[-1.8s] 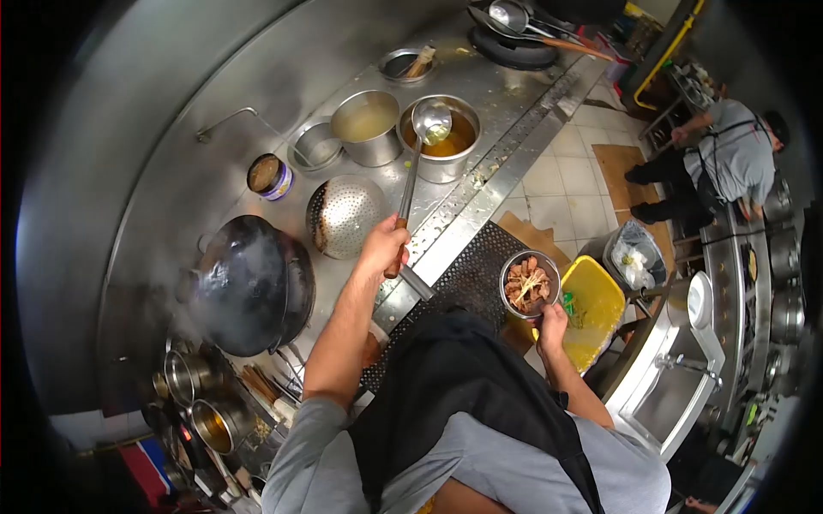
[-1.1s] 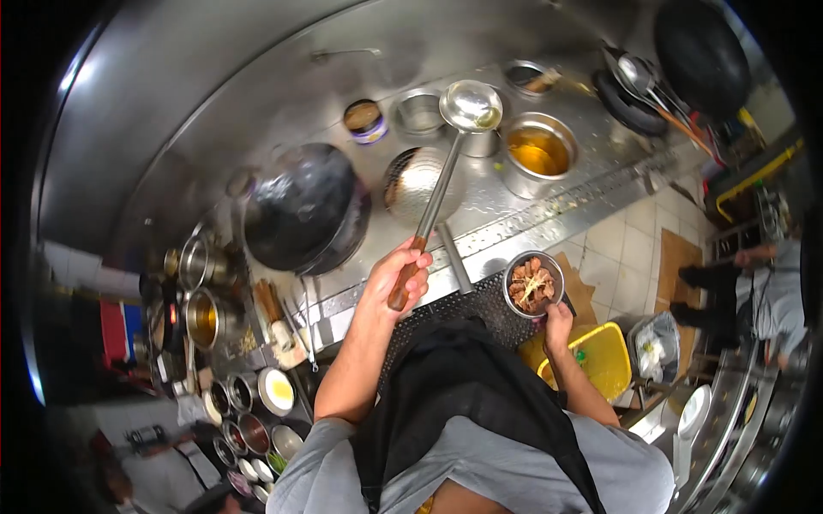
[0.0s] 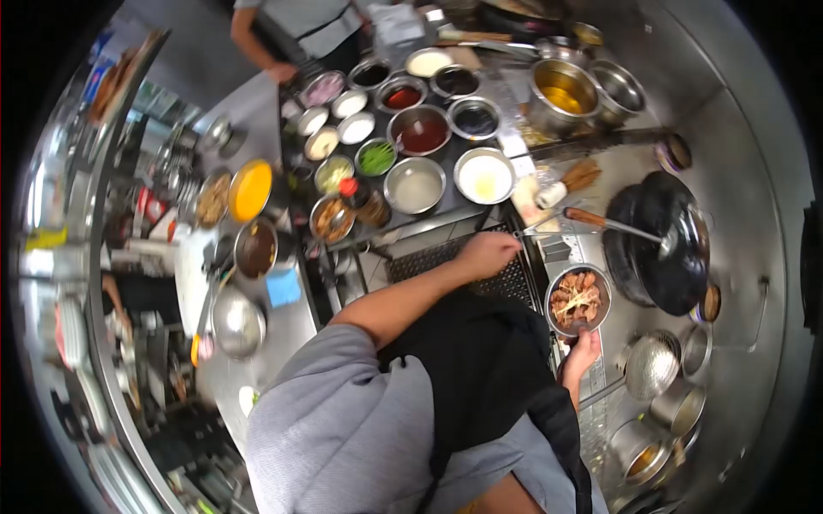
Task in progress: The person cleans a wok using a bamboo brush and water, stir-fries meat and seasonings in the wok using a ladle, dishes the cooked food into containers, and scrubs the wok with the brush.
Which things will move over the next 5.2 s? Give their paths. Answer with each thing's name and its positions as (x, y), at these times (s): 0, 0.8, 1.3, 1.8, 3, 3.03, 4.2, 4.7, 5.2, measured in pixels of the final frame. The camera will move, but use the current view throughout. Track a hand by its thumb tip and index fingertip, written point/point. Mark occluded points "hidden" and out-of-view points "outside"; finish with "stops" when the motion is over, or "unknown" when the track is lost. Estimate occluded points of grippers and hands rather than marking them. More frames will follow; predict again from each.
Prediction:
long steel ladle with wooden handle: (628, 230) (628, 230) (628, 230) (628, 230) (628, 230) (628, 230) (628, 230) (628, 230) (646, 234)
small steel bowl for meat: (577, 299) (407, 245) (395, 243) (390, 245) (394, 239) (401, 238) (478, 230) (480, 224) (657, 312)
metal serving spoon: (334, 224) (314, 226) (314, 229) (322, 238) (320, 227) (326, 227) (334, 232) hidden hidden
left hand: (513, 248)/(517, 243) (313, 226)/(316, 224) (297, 234)/(303, 233) (303, 228)/(309, 227) (301, 228)/(302, 224) (306, 227)/(307, 223) (339, 169)/(342, 165) (458, 211)/(472, 200) (618, 230)/(632, 215)
right hand: (583, 325)/(581, 320) (432, 250)/(428, 254) (419, 246)/(415, 250) (413, 246)/(411, 252) (419, 242)/(412, 244) (425, 242)/(419, 243) (494, 249)/(488, 247) (502, 246)/(496, 247) (660, 337)/(654, 343)

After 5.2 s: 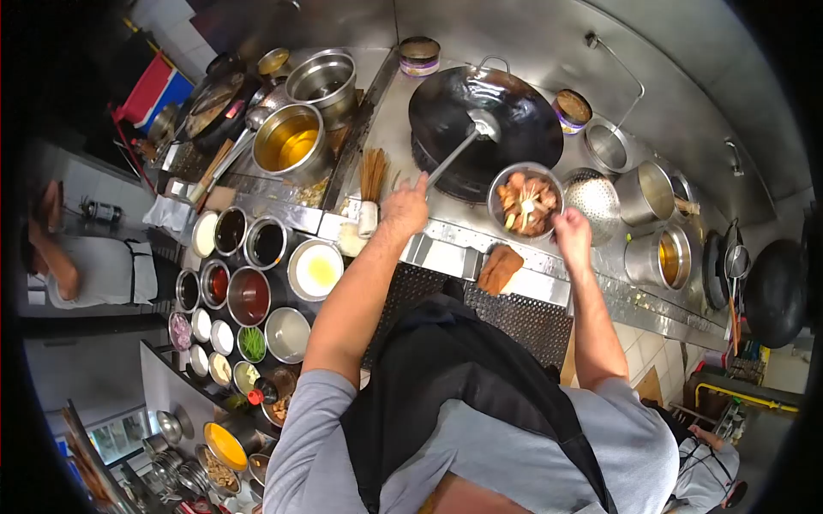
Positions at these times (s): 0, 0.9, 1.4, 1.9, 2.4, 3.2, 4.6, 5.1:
long steel ladle with wooden handle: (450, 158) (420, 182) (208, 326) (212, 350) (207, 351) (389, 174) (644, 199) (654, 210)
small steel bowl for meat: (526, 200) (535, 109) (539, 176) (431, 243) (436, 253) (567, 330) hidden hidden
left hand: (421, 197)/(418, 172) (404, 253)/(394, 229) (233, 394)/(223, 369) (228, 382)/(227, 372) (220, 385)/(219, 370) (384, 237)/(381, 210) (645, 224)/(642, 199) (658, 224)/(657, 223)
right hand: (551, 213)/(552, 222) (545, 120)/(549, 129) (548, 199)/(544, 207) (454, 263)/(453, 268) (458, 273)/(458, 277) (571, 353)/(568, 355) (563, 401)/(561, 401) (563, 407)/(556, 408)

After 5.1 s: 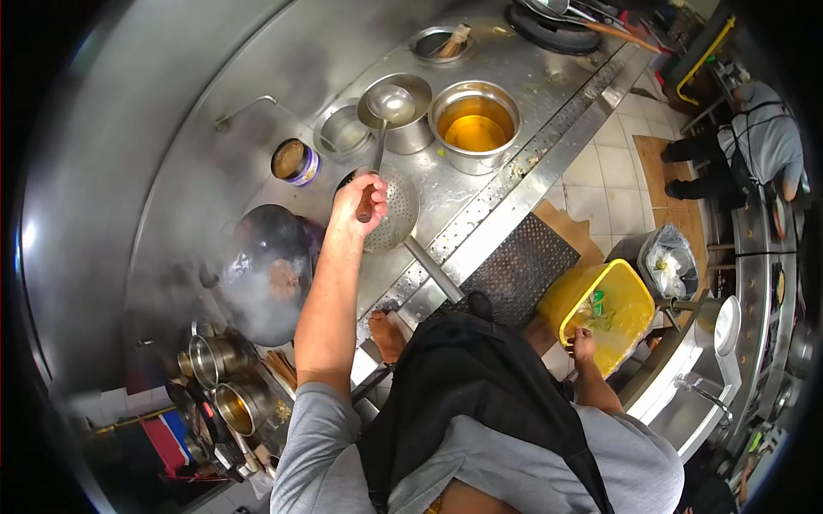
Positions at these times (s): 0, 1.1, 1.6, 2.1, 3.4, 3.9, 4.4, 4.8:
long steel ladle with wooden handle: (379, 150) (260, 360) (274, 387) (295, 454) (323, 511) outside outside outside
left hand: (376, 177)/(378, 173) (293, 395)/(274, 382) (317, 427)/(303, 414) outside outside outside outside outside
right hand: (577, 323)/(576, 326) (416, 333)/(419, 335) (297, 407)/(293, 397) (339, 459)/(335, 452) outside/(340, 512) outside stops

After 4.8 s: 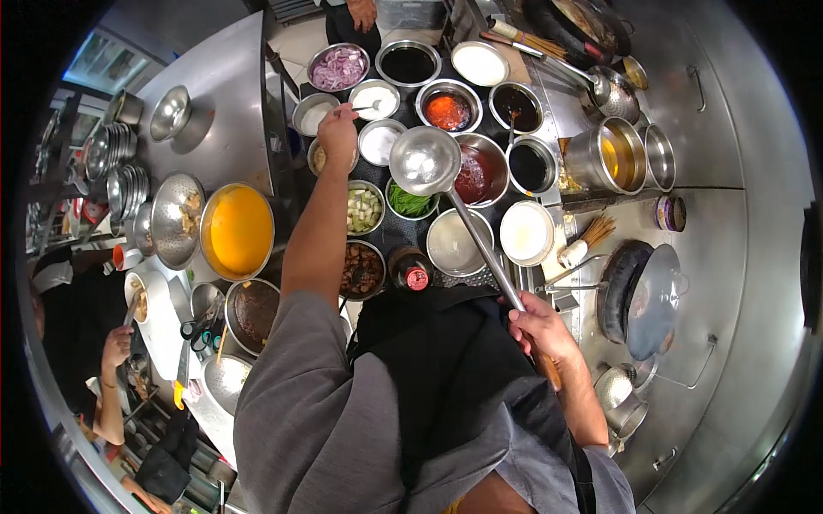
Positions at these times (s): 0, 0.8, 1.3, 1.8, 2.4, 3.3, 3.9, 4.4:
long steel ladle with wooden handle: (478, 240) (474, 240) (473, 242) (461, 237) (634, 372) (644, 361) (638, 370) (638, 362)
sauce bottle with red cap: (411, 270) (411, 270) (411, 270) (411, 270) (411, 270) (417, 293) (640, 311) (653, 292)
small metal seasoning spoon: (366, 107) (325, 165) (329, 168) (320, 161) (341, 169) stops
left hand: (346, 105)/(350, 103) (315, 170)/(312, 166) (304, 174)/(309, 171) (313, 185)/(312, 176) (362, 240)/(364, 220) (436, 287)/(399, 282) (637, 324)/(648, 294) (648, 296)/(659, 282)
right hand: (510, 310)/(501, 301) (504, 293)/(493, 287) (505, 296)/(496, 290) (493, 286)/(484, 283) (627, 371)/(632, 364) (640, 370)/(638, 364) (622, 386)/(623, 379) (621, 379)/(623, 372)

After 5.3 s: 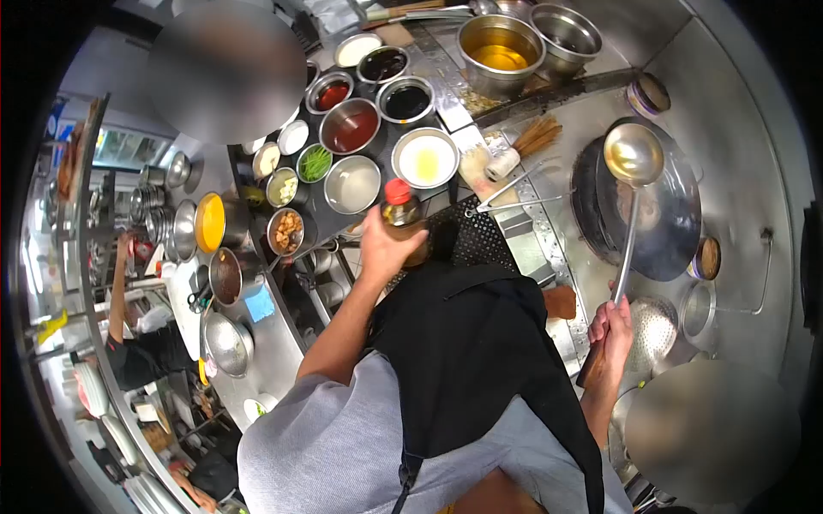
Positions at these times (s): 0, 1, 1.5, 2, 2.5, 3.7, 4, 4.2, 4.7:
long steel ladle with wooden handle: (630, 244) (420, 133) (417, 135) (415, 130) (415, 122) (486, 125) (632, 236) (642, 252) (642, 267)
sauce bottle with red cap: (404, 221) (302, 211) stops
left hand: (422, 229)/(390, 202) (275, 191)/(275, 173) (300, 138)/(304, 124) (356, 87)/(358, 82) (372, 73)/(372, 69) (367, 94)/(373, 80) (378, 77)/(386, 64) (418, 92)/(428, 79) (519, 230)/(528, 224)
right hand: (611, 297)/(611, 279) (423, 177)/(429, 164) (416, 178)/(427, 165) (410, 177)/(421, 167) (408, 168)/(421, 161) (486, 184)/(481, 174) (606, 259)/(608, 256) (623, 262)/(629, 263) (622, 289)/(638, 284)

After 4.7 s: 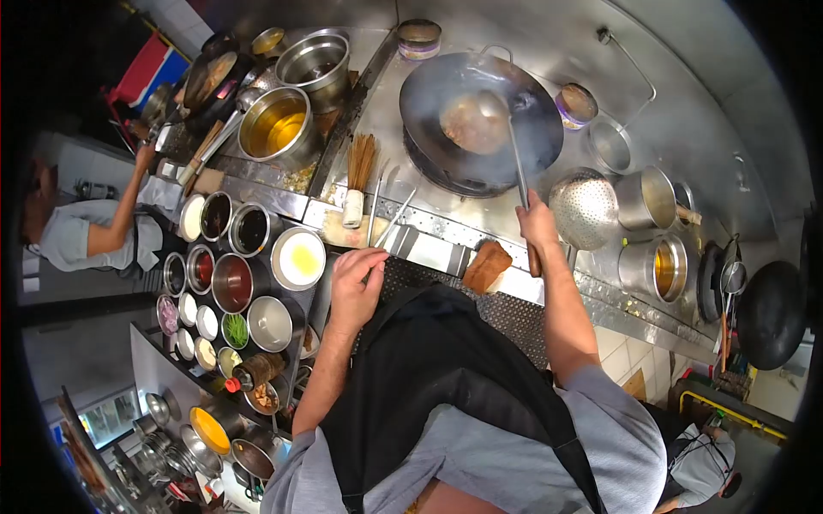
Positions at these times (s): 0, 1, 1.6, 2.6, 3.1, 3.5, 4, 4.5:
long steel ladle with wooden handle: (519, 173) (173, 347) (177, 337) (173, 340) (172, 340) (165, 337) (259, 213) (445, 164)
left hand: (380, 262)/(382, 251) (203, 382)/(191, 361) (200, 360)/(197, 350) (194, 359)/(191, 349) (195, 358)/(192, 351) (191, 363)/(187, 350) (259, 293)/(262, 257) (429, 206)/(427, 183)
right hand: (520, 207)/(530, 189) (471, 327)/(474, 317) (461, 327)/(466, 318) (461, 325)/(463, 316) (463, 325)/(463, 316) (463, 330)/(462, 320) (472, 347)/(477, 338) (510, 367)/(511, 365)

